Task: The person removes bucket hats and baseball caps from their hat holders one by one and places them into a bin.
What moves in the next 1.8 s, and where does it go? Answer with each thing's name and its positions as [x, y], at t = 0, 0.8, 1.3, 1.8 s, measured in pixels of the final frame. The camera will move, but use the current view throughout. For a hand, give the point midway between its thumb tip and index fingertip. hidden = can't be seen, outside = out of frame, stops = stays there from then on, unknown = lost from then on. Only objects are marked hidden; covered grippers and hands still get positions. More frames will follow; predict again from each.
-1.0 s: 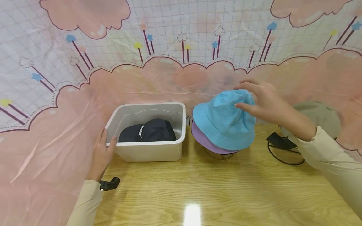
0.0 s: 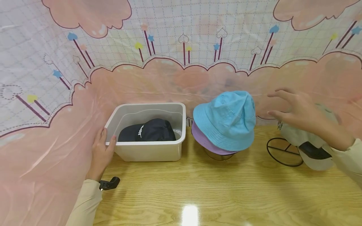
right hand: [264, 104] [286, 110] [298, 111] [307, 112]

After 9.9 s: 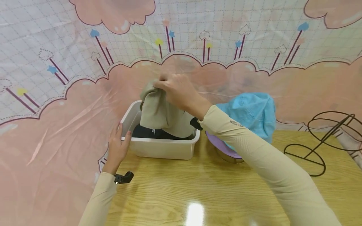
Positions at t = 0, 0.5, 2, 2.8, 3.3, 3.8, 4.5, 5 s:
khaki baseball cap: [164, 112] [166, 120] [162, 125] [166, 125] stops
right hand: [158, 85] [161, 98] [161, 126] [167, 118] [174, 114] [188, 105] [214, 101] [235, 99]

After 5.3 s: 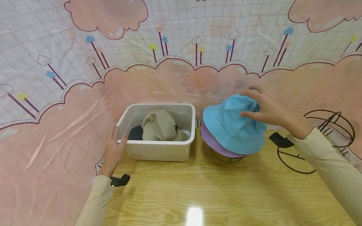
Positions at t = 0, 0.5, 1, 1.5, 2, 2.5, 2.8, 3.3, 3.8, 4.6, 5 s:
light blue bucket hat: [235, 126] [235, 126] [233, 123] [236, 115] [237, 108] [230, 101] [222, 101] [207, 97] [197, 94] [169, 102] [160, 111]
right hand: [235, 104] [241, 106] [246, 100] [252, 85] [248, 77] [238, 67] [229, 65] [214, 59] [202, 56] [172, 69] [163, 83]

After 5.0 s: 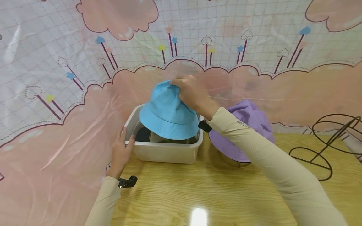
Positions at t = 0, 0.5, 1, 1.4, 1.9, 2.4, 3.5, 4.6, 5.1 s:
light blue bucket hat: [170, 113] [170, 122] stops
purple bucket hat: [248, 124] [248, 124] [248, 124] [248, 124] [248, 124] [248, 124] [248, 124] [238, 135] [242, 133]
right hand: [172, 84] [162, 101] [162, 120] [161, 122] [165, 113] [178, 108] [213, 108] [242, 113] [248, 106]

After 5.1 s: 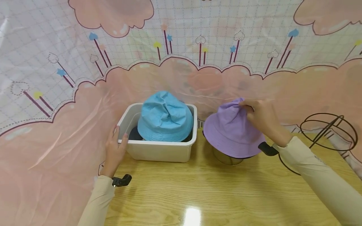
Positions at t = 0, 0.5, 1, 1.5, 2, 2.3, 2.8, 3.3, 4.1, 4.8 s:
purple bucket hat: [234, 129] [234, 124] [235, 123] [235, 119] [237, 111] [233, 106] [219, 98] [204, 88] [164, 99] [160, 114]
right hand: [240, 104] [242, 97] [243, 94] [244, 90] [247, 78] [244, 72] [230, 60] [208, 53] [168, 62] [153, 100]

